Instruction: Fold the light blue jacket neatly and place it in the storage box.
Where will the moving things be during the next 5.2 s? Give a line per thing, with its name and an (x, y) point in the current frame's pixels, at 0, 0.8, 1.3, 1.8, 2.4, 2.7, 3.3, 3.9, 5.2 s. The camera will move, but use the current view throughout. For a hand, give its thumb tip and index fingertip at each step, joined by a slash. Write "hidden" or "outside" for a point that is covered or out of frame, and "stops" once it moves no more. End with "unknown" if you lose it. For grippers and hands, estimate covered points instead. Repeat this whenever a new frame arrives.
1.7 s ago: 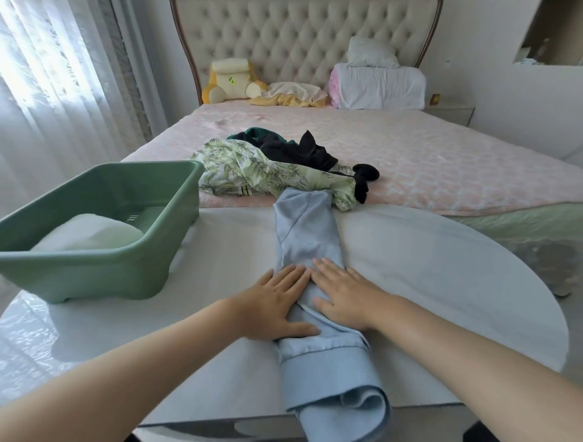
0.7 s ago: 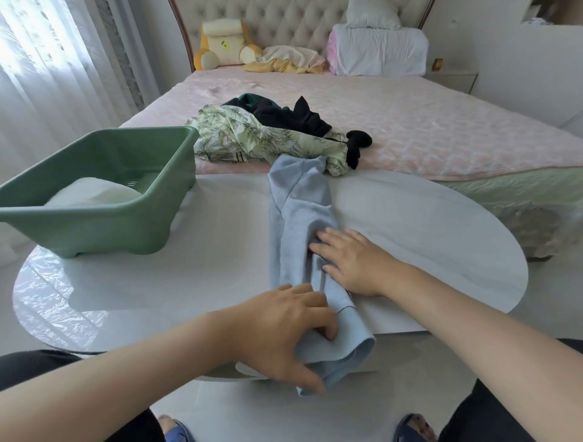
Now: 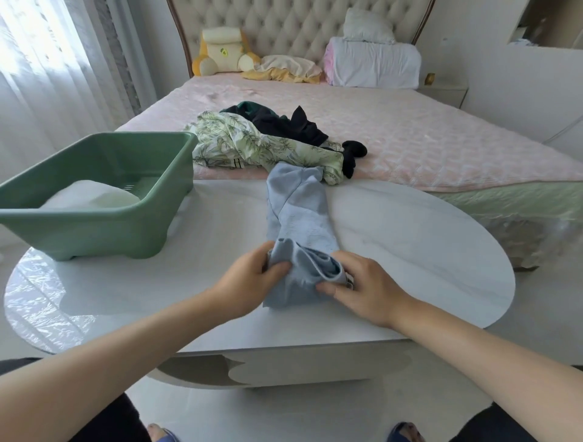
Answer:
light blue jacket: (302, 242) (305, 231) (302, 224) (306, 238) (303, 234) (307, 245) (307, 240) (307, 243) (301, 237)
left hand: (287, 264)/(289, 265) (301, 268)/(305, 239) (285, 260)/(285, 261) (272, 242)/(276, 228) (293, 283)/(301, 254) (291, 249)/(279, 254) (299, 277)/(301, 236) (299, 235)/(285, 217) (291, 218)/(300, 219)
right hand: (315, 284)/(324, 276) (325, 245)/(318, 241) (329, 262)/(317, 249) (328, 250)/(326, 226) (323, 283)/(310, 255) (329, 251)/(333, 252) (316, 277)/(315, 242) (317, 236)/(323, 216) (312, 212)/(313, 198)

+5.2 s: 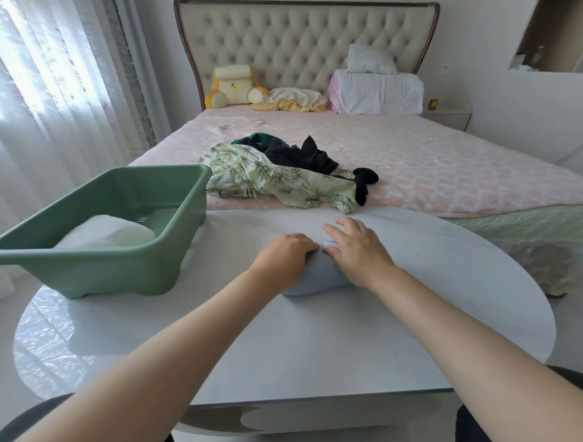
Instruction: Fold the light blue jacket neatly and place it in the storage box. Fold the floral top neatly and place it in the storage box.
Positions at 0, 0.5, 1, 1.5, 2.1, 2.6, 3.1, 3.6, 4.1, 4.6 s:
light blue jacket: (317, 272) (311, 265) (308, 263) (282, 214) (104, 185) (123, 221) (151, 236) (160, 242) (151, 247) (150, 229)
left hand: (306, 252)/(315, 252) (319, 276)/(308, 244) (295, 275)/(297, 251) (260, 211)/(269, 197) (72, 192)/(75, 177) (110, 245)/(103, 212) (114, 239)/(130, 220) (119, 244)/(131, 219) (111, 249)/(130, 220) (116, 191)/(126, 196)
right hand: (327, 245)/(328, 230) (317, 278)/(310, 240) (326, 269)/(306, 237) (302, 231)/(289, 200) (135, 196)/(110, 151) (110, 204)/(122, 214) (146, 229)/(147, 225) (148, 216)/(145, 206) (168, 250)/(150, 227) (138, 191)/(145, 188)

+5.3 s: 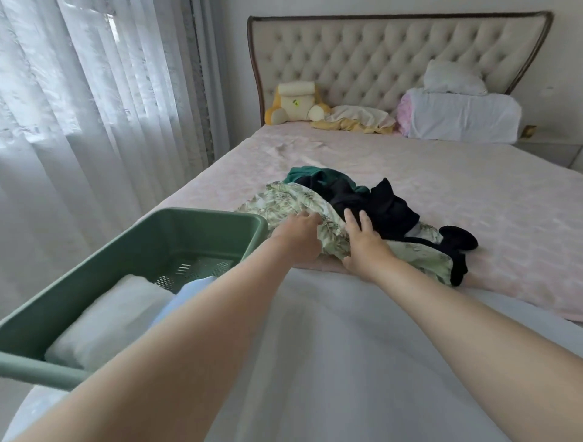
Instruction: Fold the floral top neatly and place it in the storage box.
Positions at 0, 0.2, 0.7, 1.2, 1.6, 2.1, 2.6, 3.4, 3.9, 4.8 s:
green floral top: (328, 228) (330, 239) (342, 265) (339, 311) (336, 340) (349, 363) (349, 363) (342, 338) (350, 361) (364, 343)
black garment: (380, 210) (380, 210) (380, 210) (380, 210) (380, 210) (370, 243) (366, 235) (367, 216) stops
left hand: (313, 238)/(320, 219) (309, 247)/(323, 216) (333, 250)/(332, 251) (366, 434)/(330, 430) (297, 392)/(326, 346) (350, 301)/(342, 300) (346, 248)/(339, 243) (339, 266)/(345, 261) (339, 333)/(333, 293) (322, 360)/(290, 373)
right hand: (350, 256)/(350, 210) (367, 251)/(359, 231) (368, 257)/(385, 272) (423, 397)/(422, 403) (379, 398)/(389, 436) (384, 304)/(376, 273) (389, 249)/(376, 239) (359, 274)/(351, 259) (378, 388)/(384, 323) outside

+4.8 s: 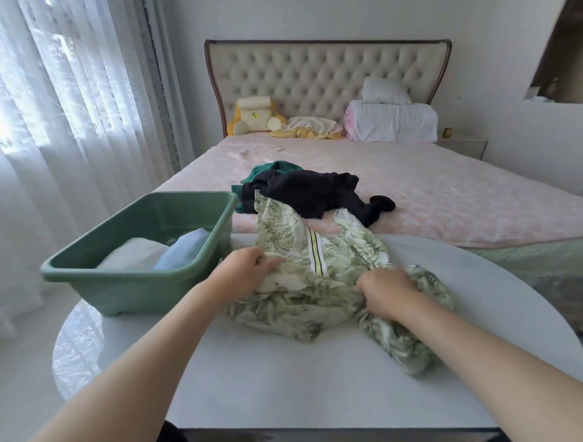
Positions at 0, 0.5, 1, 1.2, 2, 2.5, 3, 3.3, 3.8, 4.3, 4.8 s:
green floral top: (319, 283) (329, 276) (317, 265) (322, 283) (318, 281) (308, 287) (285, 279) (304, 292) (308, 318) (315, 298) (317, 285)
left hand: (279, 256)/(261, 269) (275, 292)/(290, 279) (261, 227)/(268, 225) (244, 265)/(252, 249) (265, 277)/(282, 232) (266, 282)/(266, 292) (308, 317)/(329, 280) (275, 302)/(282, 316) (295, 358)/(302, 290) (262, 281)/(283, 256) (307, 293)/(316, 292)
right hand: (380, 292)/(368, 299) (303, 325)/(301, 306) (326, 271)/(328, 252) (362, 317)/(355, 291) (384, 299)/(355, 288) (382, 275)/(352, 274) (356, 274)/(349, 279) (339, 323)/(355, 325) (330, 300)/(320, 282) (366, 283)/(368, 264) (364, 284)/(375, 284)

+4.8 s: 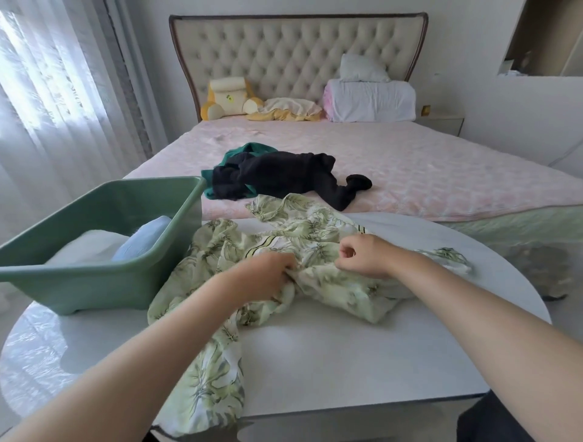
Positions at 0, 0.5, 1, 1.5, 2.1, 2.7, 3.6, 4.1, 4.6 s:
green floral top: (296, 269) (289, 262) (283, 272) (278, 260) (284, 260) (294, 254) (298, 271) (303, 279) (311, 267)
left hand: (278, 277)/(287, 275) (266, 248)/(274, 249) (239, 315)/(255, 278) (265, 226)/(276, 226) (240, 250)/(240, 252) (237, 247)/(226, 255) (246, 266)/(258, 263) (288, 290)/(314, 250) (308, 256)/(312, 229)
right hand: (337, 264)/(348, 263) (352, 255)/(335, 240) (370, 247)/(364, 238) (276, 277)/(277, 264) (318, 242)/(292, 204) (363, 232)/(360, 219) (336, 261)/(339, 250) (322, 241)/(307, 237) (352, 295)/(352, 271)

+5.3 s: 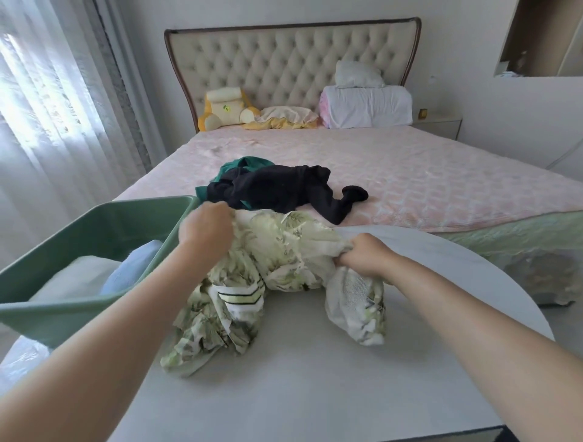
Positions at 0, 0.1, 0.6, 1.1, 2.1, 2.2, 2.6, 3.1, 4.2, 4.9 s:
green floral top: (273, 264) (267, 257) (254, 260) (254, 277) (307, 312) (306, 311) (295, 272) (269, 264) (256, 259) (286, 274)
left hand: (213, 223)/(220, 219) (203, 224)/(203, 212) (223, 204)/(225, 209) (275, 271)/(275, 239) (277, 288)/(273, 269) (274, 284)/(274, 278) (254, 197)/(259, 199) (278, 224)/(275, 209) (195, 283)/(203, 287) (215, 297)/(222, 295)
right hand: (337, 261)/(344, 265) (329, 248)/(328, 246) (286, 176)/(291, 157) (298, 270)/(280, 240) (349, 289)/(342, 292) (344, 281)/(341, 284) (335, 206)/(335, 212) (290, 226)/(290, 210) (271, 282)/(253, 281) (339, 277)/(323, 281)

